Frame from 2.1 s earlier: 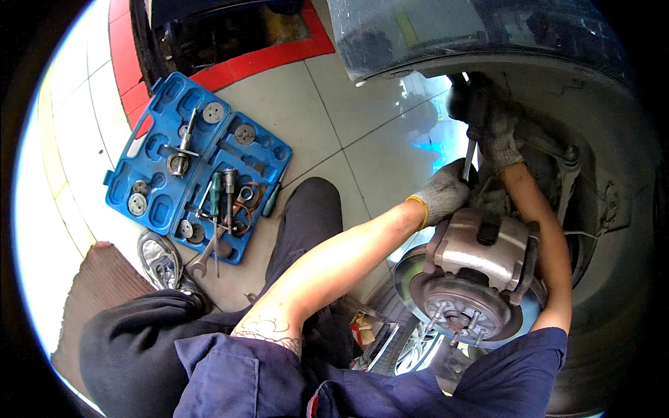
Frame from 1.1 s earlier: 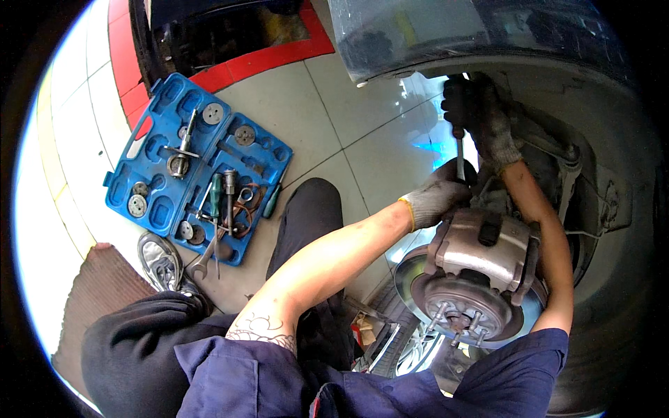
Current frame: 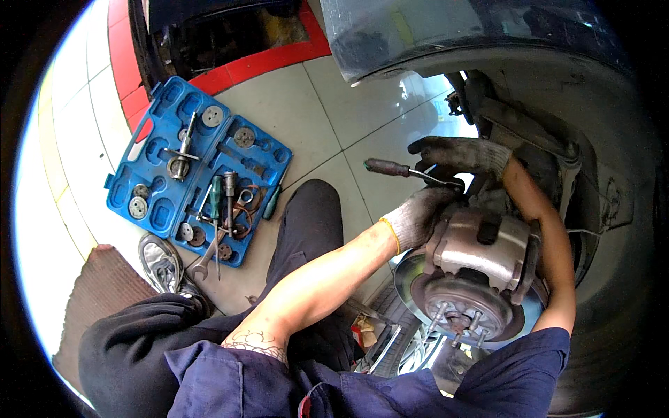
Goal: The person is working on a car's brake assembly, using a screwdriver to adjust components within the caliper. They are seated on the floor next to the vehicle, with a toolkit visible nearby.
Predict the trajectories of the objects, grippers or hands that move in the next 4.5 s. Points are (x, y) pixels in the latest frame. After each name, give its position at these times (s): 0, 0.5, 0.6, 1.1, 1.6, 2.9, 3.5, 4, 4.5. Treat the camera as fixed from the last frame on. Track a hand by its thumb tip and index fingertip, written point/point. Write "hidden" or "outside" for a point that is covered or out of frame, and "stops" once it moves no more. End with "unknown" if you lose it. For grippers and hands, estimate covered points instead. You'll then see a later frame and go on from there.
ratchet wrench with dark handle: (413, 172) (423, 146) (426, 161) (447, 140) (464, 139) (445, 140) (413, 164) (413, 163) (423, 154)
right hand: (427, 155)/(415, 150) (429, 145)/(416, 140) (434, 158)/(422, 149) (450, 125)/(432, 121) (459, 116)/(436, 111) (452, 106)/(432, 114) (427, 145)/(417, 142) (425, 139)/(415, 143) (435, 160)/(426, 163)

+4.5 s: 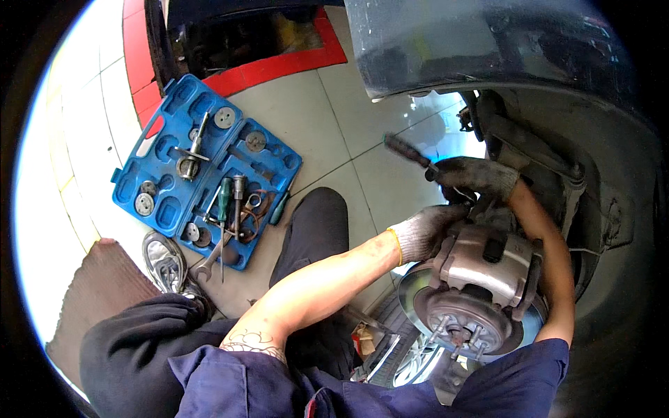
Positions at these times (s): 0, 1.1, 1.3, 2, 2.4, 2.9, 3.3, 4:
ratchet wrench with dark handle: (430, 167) (411, 213) (410, 191) (409, 125) (406, 144) (415, 163) (420, 169) (430, 173)
left hand: (465, 207)/(476, 214) (459, 213)/(468, 222) (459, 214)/(468, 222) (448, 168)/(459, 174) (447, 174)/(456, 181) (452, 227)/(463, 214) (458, 207)/(467, 216) (465, 209)/(474, 218)
right hand: (441, 174)/(432, 176) (445, 198)/(429, 190) (436, 187)/(426, 188) (447, 145)/(433, 143) (445, 147)/(435, 148) (439, 184)/(437, 178) (445, 193)/(436, 186) (452, 196)/(448, 188)

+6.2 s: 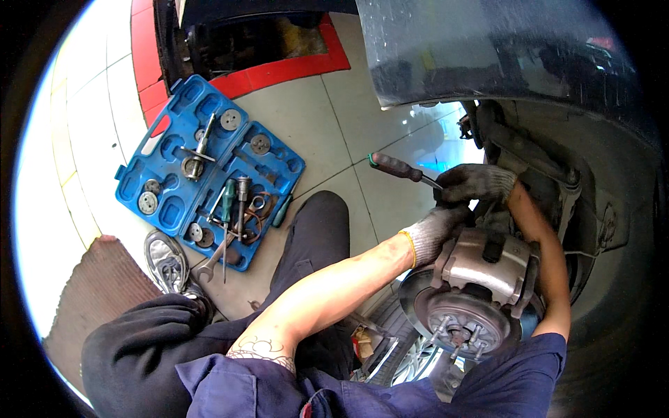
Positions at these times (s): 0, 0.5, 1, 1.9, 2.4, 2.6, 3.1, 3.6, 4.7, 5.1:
ratchet wrench with dark handle: (424, 180) (442, 160) (440, 169) (434, 159) (432, 166) (457, 162) (439, 163) (432, 168) (425, 181) (426, 181)
right hand: (443, 204)/(439, 197) (442, 181)/(439, 167) (439, 175)/(433, 168) (442, 174)/(432, 166) (442, 184)/(432, 174) (454, 169)/(441, 168) (438, 176)/(430, 171) (442, 181)/(431, 174) (439, 193)/(440, 192) (439, 197)/(443, 197)

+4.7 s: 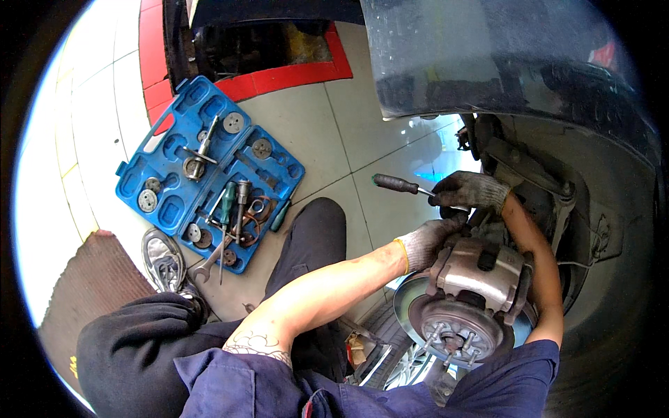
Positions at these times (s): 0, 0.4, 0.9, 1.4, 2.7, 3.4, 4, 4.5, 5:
ratchet wrench with dark handle: (422, 191) (423, 191) (426, 184) (423, 187) (422, 188) (421, 192) (455, 180) (440, 178) (479, 178)
right hand: (435, 203)/(436, 202) (436, 207)/(439, 207) (440, 206)/(434, 203) (441, 207)/(432, 203) (440, 207)/(437, 203) (438, 208)/(437, 203) (456, 209)/(450, 201) (462, 209)/(451, 195) (471, 214)/(465, 202)

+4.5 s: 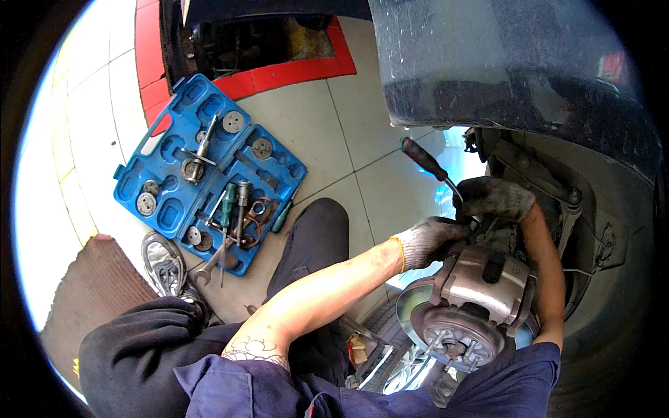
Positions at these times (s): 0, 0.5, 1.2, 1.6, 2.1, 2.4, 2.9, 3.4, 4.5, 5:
ratchet wrench with dark handle: (447, 182) (487, 183) (488, 182) (459, 182) (471, 186) (461, 183) (456, 185) (501, 193) (467, 178) (429, 186)
left hand: (466, 232)/(471, 238) (465, 234)/(469, 238) (465, 234)/(470, 237) (466, 236)/(473, 238) (461, 246)/(468, 245) (457, 255)/(470, 243) (461, 246)/(467, 245) (462, 245)/(470, 241) (470, 238)/(481, 233) (466, 238)/(471, 229)
right hand: (469, 214)/(458, 199) (478, 221)/(472, 208) (467, 221)/(462, 208) (463, 211)/(459, 209) (471, 218)/(468, 207) (466, 214)/(462, 206) (460, 214)/(452, 203) (495, 198)/(490, 191) (464, 203)/(461, 185) (508, 195)/(503, 165)

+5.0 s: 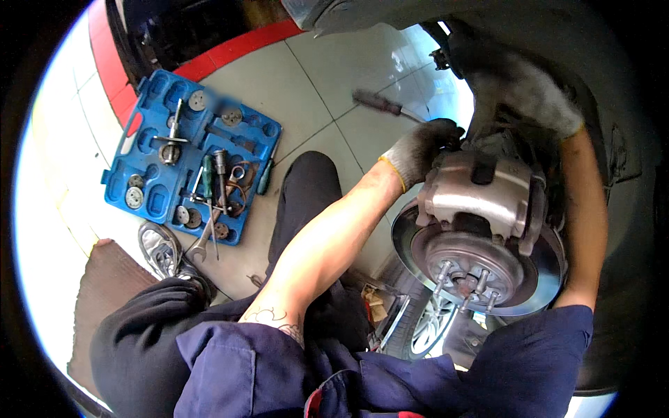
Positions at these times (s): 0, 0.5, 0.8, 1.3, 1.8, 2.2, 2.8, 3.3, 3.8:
ratchet wrench with dark handle: (405, 113) (398, 106) (394, 100) (409, 112) (405, 128) (415, 126) (422, 113) (417, 100) (411, 88)
left hand: (457, 160)/(461, 151) (461, 114)/(467, 105) (443, 104)/(453, 107) (438, 102)/(453, 115) (441, 129)/(452, 130) (459, 157)/(458, 145) (462, 137)/(460, 128) (463, 121)/(460, 118) (469, 139)/(465, 137)
right hand: (483, 94)/(470, 66) (465, 151)/(459, 87) (450, 182)/(442, 131) (474, 170)/(471, 117) (479, 127)/(467, 101) (481, 106)/(477, 79) (502, 104)/(504, 78) (493, 98)/(490, 76) (497, 98)/(495, 77)

